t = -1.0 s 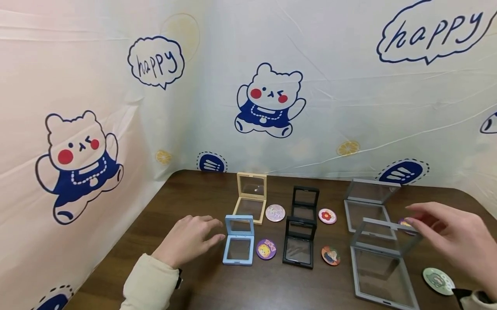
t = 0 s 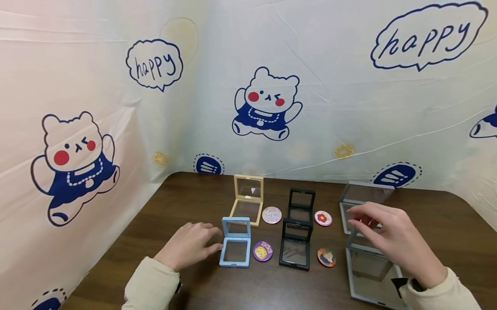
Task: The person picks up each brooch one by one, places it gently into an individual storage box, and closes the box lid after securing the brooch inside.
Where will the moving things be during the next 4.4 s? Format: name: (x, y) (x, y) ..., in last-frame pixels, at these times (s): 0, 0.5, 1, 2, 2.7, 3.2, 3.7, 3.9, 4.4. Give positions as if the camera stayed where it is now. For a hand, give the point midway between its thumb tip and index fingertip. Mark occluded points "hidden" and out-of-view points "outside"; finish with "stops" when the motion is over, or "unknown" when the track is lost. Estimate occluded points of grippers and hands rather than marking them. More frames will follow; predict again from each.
left hand: (213, 243) (215, 248) (215, 250) (217, 253) stops
right hand: (342, 222) (312, 225) (293, 231) (272, 247) (259, 251) (255, 254) stops

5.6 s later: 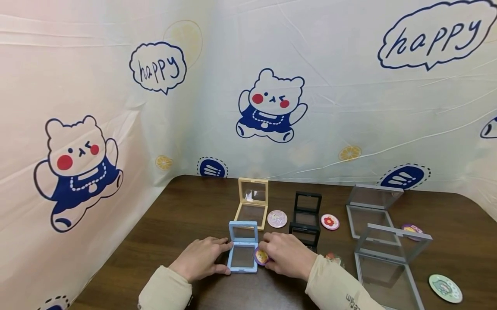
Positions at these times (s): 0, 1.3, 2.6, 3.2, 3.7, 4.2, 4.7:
purple brooch with yellow cartoon: (262, 256) (258, 257) (251, 256) (248, 257) stops
right hand: (257, 259) (251, 263) (244, 263) (241, 263) (239, 263) (243, 264) (245, 262)

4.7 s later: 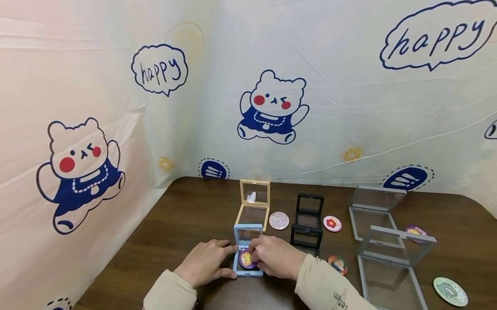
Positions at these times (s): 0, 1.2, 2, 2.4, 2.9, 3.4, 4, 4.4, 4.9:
left hand: (231, 264) (223, 237) (228, 228) (230, 230) (229, 230) (228, 233) (227, 241) (231, 250) (233, 254)
right hand: (247, 265) (253, 236) (251, 232) (250, 232) (251, 234) (252, 234) (247, 241) (249, 254) (249, 257)

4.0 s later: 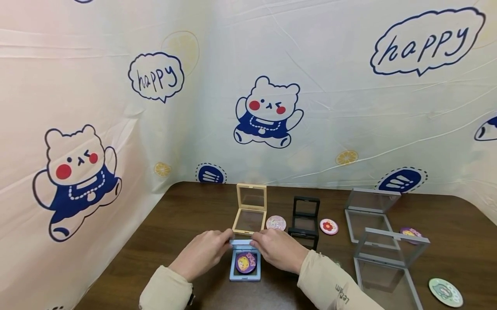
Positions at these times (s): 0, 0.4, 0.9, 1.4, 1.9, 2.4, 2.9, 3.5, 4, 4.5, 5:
left hand: (224, 245) (228, 254) (230, 258) (230, 261) (230, 265) (228, 267) stops
right hand: (244, 245) (245, 258) (246, 261) (244, 264) (244, 266) (245, 267) stops

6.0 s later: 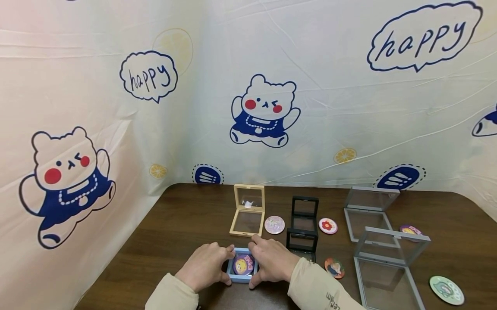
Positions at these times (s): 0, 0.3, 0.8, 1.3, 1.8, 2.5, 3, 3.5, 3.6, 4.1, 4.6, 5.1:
left hand: (226, 271) (226, 268) (226, 268) (226, 267) (233, 258) (253, 258) (262, 261) (274, 260) (276, 261) (278, 264) (278, 265) (279, 269)
right hand: (242, 273) (243, 273) (242, 270) (242, 271) (245, 262) (276, 258) (293, 262) (307, 260) (309, 260) (317, 263) (324, 262) (323, 264)

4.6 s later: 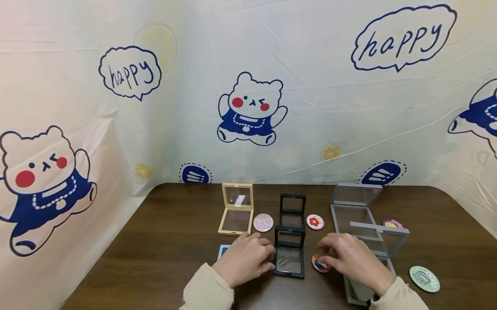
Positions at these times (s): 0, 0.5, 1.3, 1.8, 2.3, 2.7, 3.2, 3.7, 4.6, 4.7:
orange and navy portrait brooch: (321, 263) (321, 263) (321, 262) (321, 263) (318, 264) (315, 261) (309, 265) (303, 263) (295, 263) (295, 263)
left hand: (266, 263) (267, 267) (267, 270) (268, 273) (269, 277) stops
right hand: (311, 258) (311, 260) (313, 262) (314, 268) (312, 270) (307, 267) (300, 273) (295, 270) (288, 270) (287, 270)

